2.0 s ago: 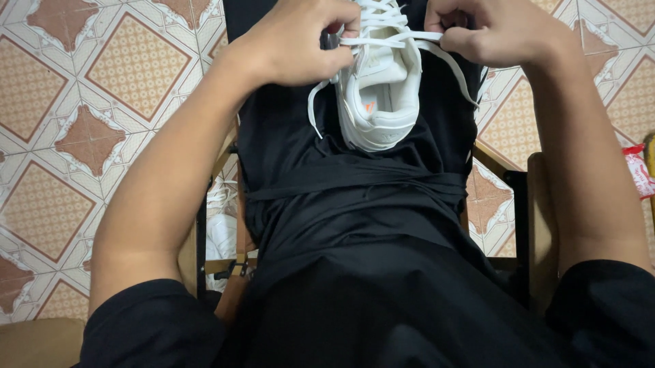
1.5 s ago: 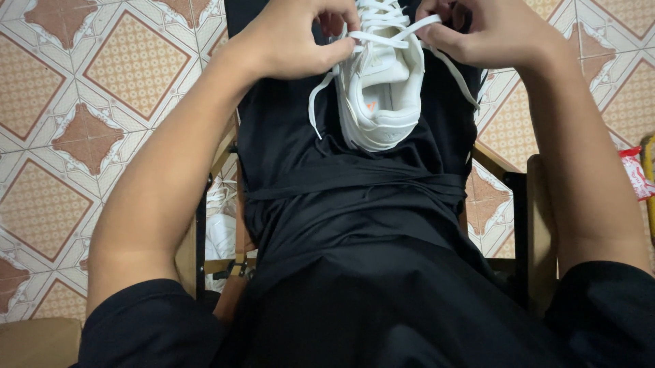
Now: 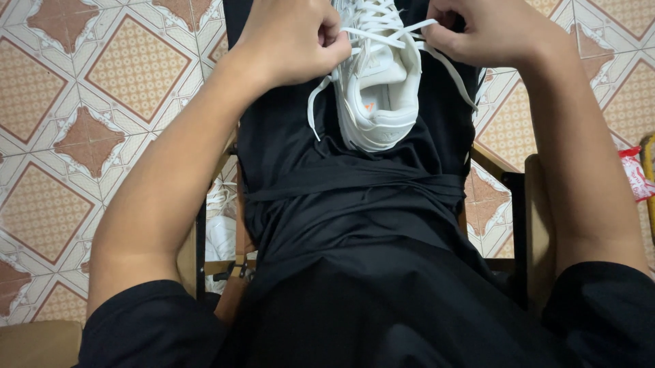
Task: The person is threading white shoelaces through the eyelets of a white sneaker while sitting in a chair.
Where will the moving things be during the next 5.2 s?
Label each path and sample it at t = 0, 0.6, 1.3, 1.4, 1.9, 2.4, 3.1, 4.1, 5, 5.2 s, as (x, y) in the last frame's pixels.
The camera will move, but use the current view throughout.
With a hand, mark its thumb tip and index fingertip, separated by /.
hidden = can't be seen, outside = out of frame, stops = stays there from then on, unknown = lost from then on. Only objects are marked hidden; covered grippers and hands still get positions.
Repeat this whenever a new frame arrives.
left hand: (339, 38)/(315, 49) (332, 45)/(310, 53) (341, 44)/(333, 68) (347, 50)/(332, 74) (361, 52)/(350, 64) (357, 55)/(345, 63) (350, 60)/(332, 65) (344, 64)/(324, 69) (289, 67)/(276, 72) (285, 69)/(269, 77)
right hand: (438, 32)/(449, 39) (443, 36)/(451, 43) (426, 27)/(444, 47) (423, 30)/(459, 46) (427, 41)/(431, 51) (444, 41)/(457, 54) (469, 43)/(484, 60) (503, 45)/(511, 59) stops

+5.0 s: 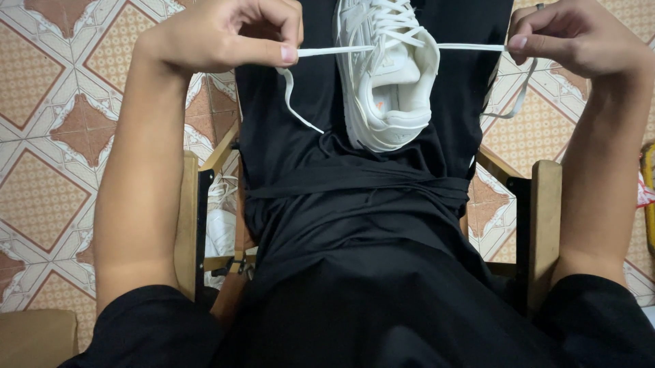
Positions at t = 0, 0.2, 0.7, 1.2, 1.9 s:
white shoelace: (395, 38) (395, 38) (392, 44) (395, 53) (392, 60)
left hand: (297, 61)/(284, 65) (293, 63)/(276, 71) (280, 67)/(262, 74) (266, 107)/(249, 118) (245, 94)/(230, 104)
right hand: (510, 47)/(519, 65) (511, 47)/(519, 64) (529, 48)/(535, 67) (536, 85)/(542, 97) (533, 85)/(541, 101)

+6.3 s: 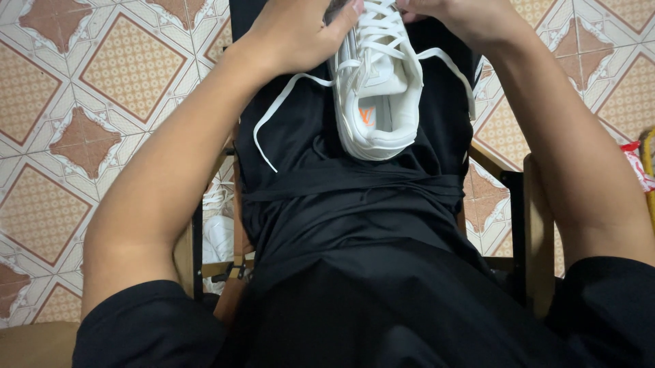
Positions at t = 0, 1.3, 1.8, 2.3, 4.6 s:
left hand: (358, 9)/(347, 5) (360, 5)/outside (351, 5)/(341, 23) (357, 6)/(345, 15) unknown

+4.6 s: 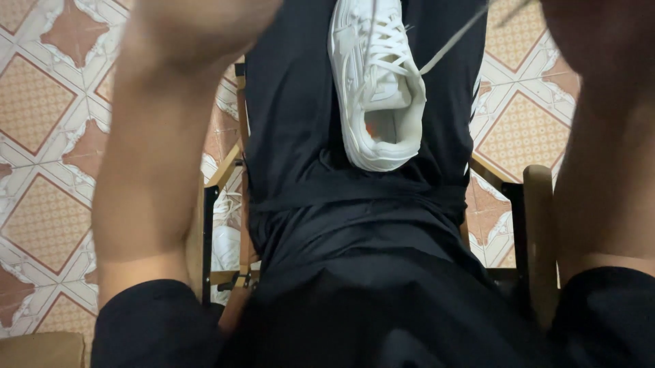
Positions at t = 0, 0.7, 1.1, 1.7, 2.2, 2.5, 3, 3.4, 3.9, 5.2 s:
white shoelace: hidden (405, 41) (414, 33) (407, 29) (400, 22) (382, 33) (377, 28) (378, 25) stops

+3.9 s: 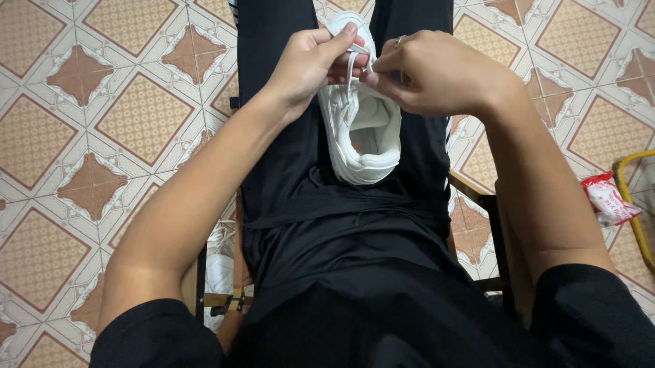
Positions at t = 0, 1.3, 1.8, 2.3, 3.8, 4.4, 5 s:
white shoelace: (357, 63) (360, 62) (377, 76) (372, 93) (364, 92) stops
left hand: (355, 27)/(361, 49) (360, 30)/(366, 39) (364, 64)/(364, 74) (337, 98)/(331, 105) (309, 101)/(312, 99) (291, 90)/(312, 87) (296, 81)/(302, 58)
right hand: (370, 83)/(396, 91) (370, 69)/(359, 45) (417, 22)/(415, 25) (474, 42)/(455, 40) (416, 91)/(409, 88) (424, 76)/(403, 74) (422, 67)/(418, 58)

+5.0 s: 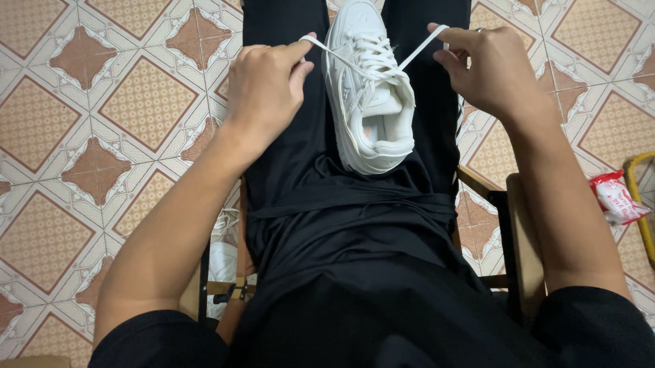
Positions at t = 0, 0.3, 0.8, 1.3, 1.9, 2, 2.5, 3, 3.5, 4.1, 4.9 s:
left hand: (308, 67)/(315, 42) (327, 68)/(323, 26) (356, 63)/(332, 22) (370, 67)/(340, 16) (375, 64)/(342, 16) (376, 65)/(343, 16) (382, 67)/(348, 14) (379, 59)/(358, 12) (331, 81)/(337, 73) (358, 81)/(365, 70) (353, 90)/(355, 88)
right hand: (440, 55)/(436, 45) (434, 52)/(429, 18) (416, 49)/(422, 4) (412, 50)/(413, 7) (400, 45)/(415, 50) (398, 46)/(405, 33) (390, 58)/(410, 29) (387, 66)/(399, 52) (393, 58)/(401, 58) (394, 58)/(402, 58) (404, 57)/(417, 62)

